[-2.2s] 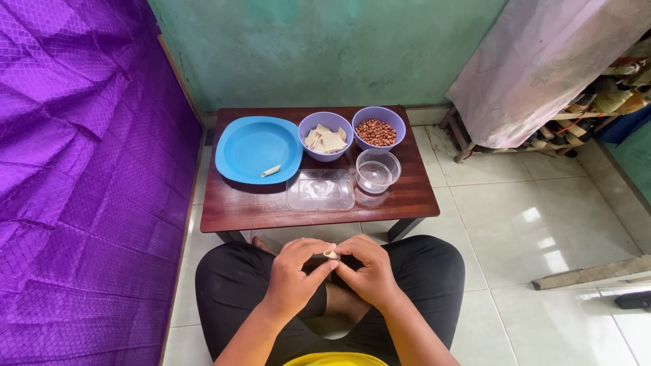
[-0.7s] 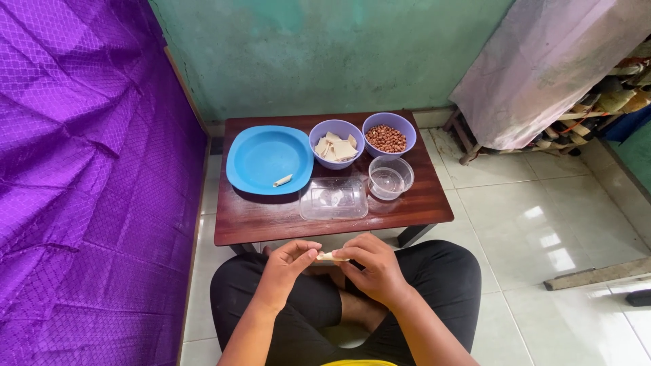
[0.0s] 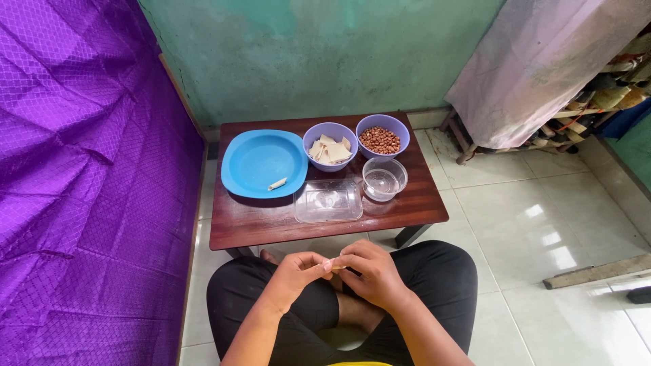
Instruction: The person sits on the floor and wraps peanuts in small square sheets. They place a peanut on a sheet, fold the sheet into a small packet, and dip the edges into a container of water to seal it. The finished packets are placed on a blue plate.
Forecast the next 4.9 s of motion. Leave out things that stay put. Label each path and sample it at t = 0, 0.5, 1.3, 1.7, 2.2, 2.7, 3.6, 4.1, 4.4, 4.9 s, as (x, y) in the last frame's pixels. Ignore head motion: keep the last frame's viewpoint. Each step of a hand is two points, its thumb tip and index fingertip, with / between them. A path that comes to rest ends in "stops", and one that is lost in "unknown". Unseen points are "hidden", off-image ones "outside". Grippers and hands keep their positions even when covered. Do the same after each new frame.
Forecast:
small rolled white wrapper packet: (333, 266) (328, 265) (327, 264) (328, 262) (329, 263) (327, 263) (328, 265) (330, 267) (331, 267) (345, 259)
left hand: (329, 266)/(332, 270) (326, 270)/(330, 264) (327, 269)/(327, 263) (328, 267)/(329, 261) (329, 268)/(330, 263) (327, 269)/(327, 262) (329, 270)/(331, 264) (331, 271)/(334, 265) (331, 272)/(334, 267) (345, 266)/(345, 258)
right hand: (339, 271)/(335, 263) (337, 275)/(332, 263) (336, 270)/(335, 261) (339, 269)/(337, 261) (339, 267)/(337, 262) (338, 269)/(336, 260) (340, 268)/(336, 265) (341, 271)/(339, 268) (343, 273)/(342, 267) (356, 262)/(355, 257)

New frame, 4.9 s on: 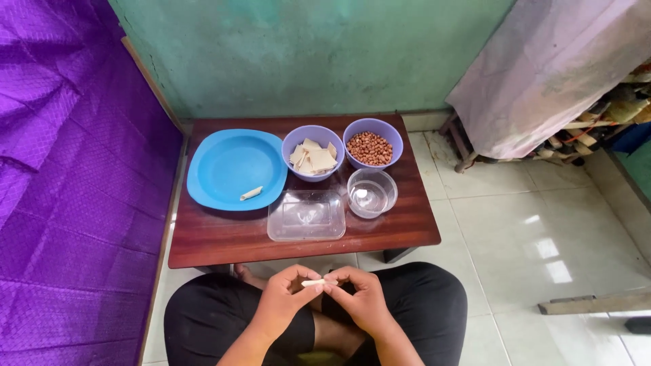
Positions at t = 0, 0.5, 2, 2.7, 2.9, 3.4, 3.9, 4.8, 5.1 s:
small rolled white wrapper packet: (316, 283) (335, 278) (260, 205) (243, 191) stops
left hand: (316, 290)/(317, 281) (333, 286)/(334, 278) (248, 216)/(251, 206) (233, 197)/(231, 191) (234, 201)/(233, 196) (237, 202)/(236, 200) stops
right hand: (328, 288)/(327, 283) (342, 285)/(342, 275) (265, 204)/(262, 200) (251, 189)/(252, 185) (253, 190)/(254, 186) (251, 191)/(253, 191) stops

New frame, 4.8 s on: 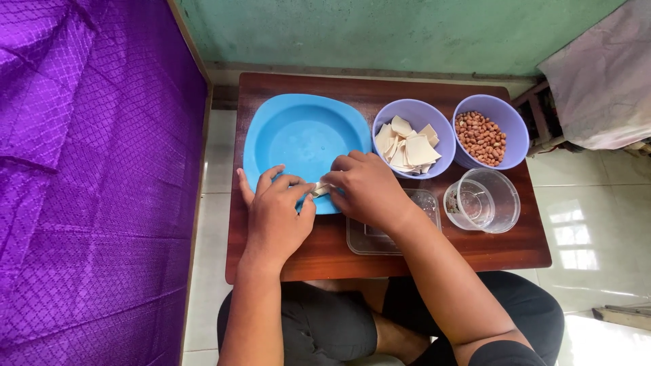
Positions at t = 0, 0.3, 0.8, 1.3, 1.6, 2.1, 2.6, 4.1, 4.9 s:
left hand: (308, 197)/(315, 190) (308, 197)/(316, 188) (306, 197)/(314, 187) (309, 197)/(316, 193) (311, 196)/(315, 194) (311, 197)/(316, 188) (299, 195)/(312, 174) (426, 255)/(420, 218) (409, 160)/(413, 143)
right hand: (333, 188)/(330, 183) (335, 187)/(331, 180) (337, 192)/(330, 183) (342, 177)/(331, 173) (338, 176)/(331, 175) (338, 175)/(331, 176) (351, 184)/(326, 168) (475, 273)/(486, 253) (450, 186)/(447, 160)

